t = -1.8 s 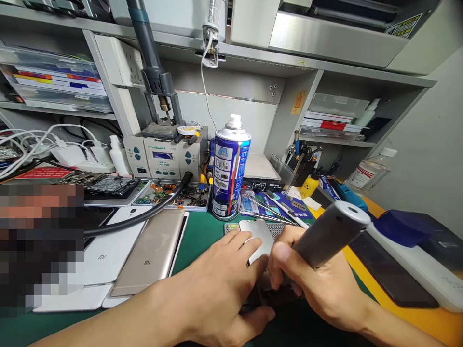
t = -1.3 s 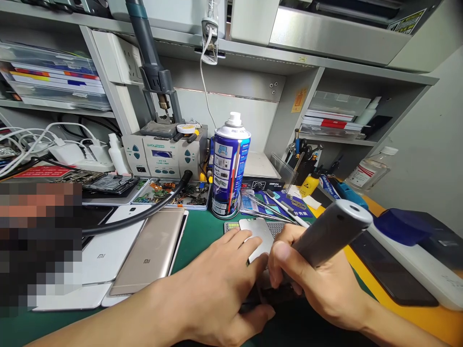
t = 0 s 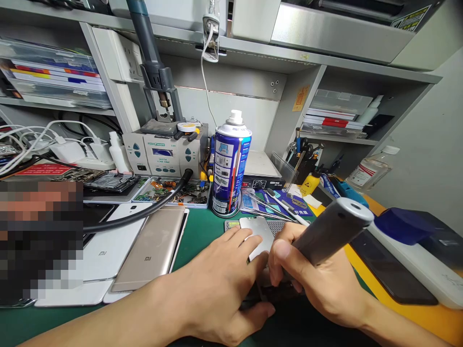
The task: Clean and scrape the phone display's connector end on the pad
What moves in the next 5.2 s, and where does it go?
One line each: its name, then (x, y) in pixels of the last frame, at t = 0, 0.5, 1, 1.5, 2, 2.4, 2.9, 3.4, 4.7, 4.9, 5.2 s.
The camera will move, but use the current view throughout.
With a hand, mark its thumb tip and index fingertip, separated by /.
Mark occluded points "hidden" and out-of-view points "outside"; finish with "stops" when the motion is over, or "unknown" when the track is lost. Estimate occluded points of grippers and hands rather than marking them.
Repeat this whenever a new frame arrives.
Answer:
grey electric rotary pen tool: (326, 233) (327, 234) (327, 233) (327, 233) (327, 233) (327, 233) (329, 237) (329, 239) (331, 240) stops
left hand: (270, 312)/(272, 278) (270, 312)/(272, 276) (270, 311)/(273, 276) (269, 311)/(272, 277) (269, 310)/(272, 276) (270, 312)/(271, 279) (269, 311)/(269, 279) (269, 309)/(277, 274) stops
right hand: (269, 238)/(280, 275) (269, 237)/(279, 274) (269, 239)/(279, 275) (270, 240)/(281, 277) (272, 239)/(281, 276) (271, 239)/(282, 278) (275, 243)/(282, 279) (275, 252)/(280, 282) stops

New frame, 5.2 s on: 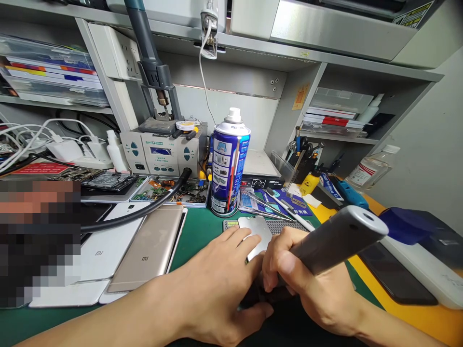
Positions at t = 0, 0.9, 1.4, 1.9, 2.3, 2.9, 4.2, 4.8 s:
left hand: (270, 307)/(276, 272) (269, 309)/(277, 273) (269, 310)/(268, 281) (269, 306)/(267, 279) (270, 309)/(275, 275) (268, 309)/(270, 279) stops

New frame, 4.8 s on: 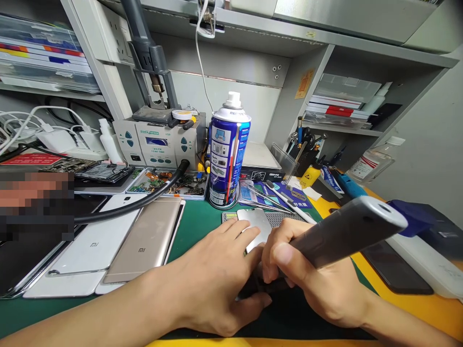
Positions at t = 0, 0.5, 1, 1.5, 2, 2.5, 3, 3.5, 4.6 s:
grey electric rotary pen tool: (341, 233) (345, 231) (342, 230) (343, 230) (333, 224) stops
left hand: (267, 299)/(269, 268) (266, 299)/(266, 270) (266, 299)/(271, 268) (265, 298)/(268, 268) (265, 296)/(264, 272) (265, 298)/(265, 275) (264, 297)/(264, 276) (264, 296)/(262, 275) (263, 295)/(260, 273)
right hand: (270, 243)/(276, 270) (272, 242)/(278, 270) (271, 244)/(277, 272) (268, 240)/(277, 270) (267, 234)/(276, 267) stops

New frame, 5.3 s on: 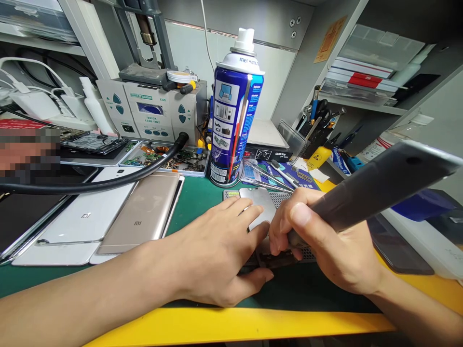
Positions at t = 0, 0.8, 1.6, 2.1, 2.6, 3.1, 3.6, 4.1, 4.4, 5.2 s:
grey electric rotary pen tool: (373, 191) (372, 191) (371, 191) (370, 190) (372, 190) (375, 190) (368, 194) (342, 198) (336, 200) (325, 198)
left hand: (267, 272)/(263, 252) (266, 272)/(263, 252) (268, 273)/(263, 254) (267, 275)/(263, 253) (269, 271)/(263, 251) (268, 273)/(263, 252) (268, 277)/(267, 249) (263, 277)/(276, 238) (259, 275)/(272, 242) (258, 277)/(282, 239)
right hand: (281, 208)/(286, 241) (283, 206)/(288, 242) (281, 204)/(284, 242) (282, 205)/(286, 242) (283, 206)/(285, 241) (284, 207)/(286, 240) (288, 205)/(294, 244) (277, 207)/(302, 242) (275, 214)/(304, 238) (270, 213)/(304, 240)

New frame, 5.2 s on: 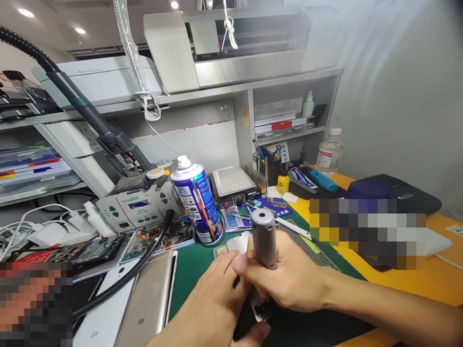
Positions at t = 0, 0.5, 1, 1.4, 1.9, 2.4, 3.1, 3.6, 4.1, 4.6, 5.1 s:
grey electric rotary pen tool: (265, 242) (262, 241) (263, 246) (265, 250) (266, 255) (262, 253) (324, 185) (298, 172) (294, 182) (289, 186) (284, 192)
left hand: (259, 333)/(267, 281) (259, 331)/(265, 290) (260, 329)/(262, 299) (256, 329)/(273, 272) (258, 324)/(269, 275) (257, 322)/(270, 278) (254, 318)/(256, 272) (251, 295)/(253, 269) (244, 286)/(254, 269) (255, 304)/(255, 271) (258, 316)/(255, 272)
right hand: (225, 274)/(263, 283) (224, 272)/(262, 291) (225, 283)/(262, 291) (225, 288)/(261, 290) (230, 282)/(262, 295) (228, 284)/(265, 291) (292, 173)/(282, 207) (280, 170)/(282, 169) (276, 178)/(278, 173) (272, 184)/(273, 178) (271, 194)/(271, 188)

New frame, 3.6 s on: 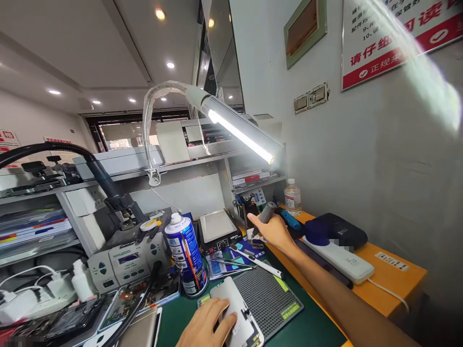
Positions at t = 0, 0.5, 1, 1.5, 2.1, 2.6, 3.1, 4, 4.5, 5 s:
grey electric rotary pen tool: (265, 216) (265, 224) (262, 227) (258, 234) (267, 248) (277, 255) hidden hidden hidden hidden
thin metal scraper tool: (235, 261) (235, 261) (235, 261) (235, 261) (235, 261) (235, 261) (235, 260) (231, 259) (239, 258) (239, 248)
left hand: outside/(234, 317) (227, 339)/(235, 315) outside/(235, 317) outside/(234, 318) outside/(234, 319) outside/(234, 318) outside/(236, 321) outside/(237, 323) outside/(236, 328) outside/(233, 327)
right hand: (251, 215)/(254, 214) (251, 221)/(253, 216) (249, 227)/(250, 221) (248, 236)/(248, 230) (260, 257)/(257, 248) (260, 239)/(261, 235) (240, 261)/(243, 256) (231, 244)/(239, 253) (233, 253)/(246, 263) (241, 260)/(248, 270)

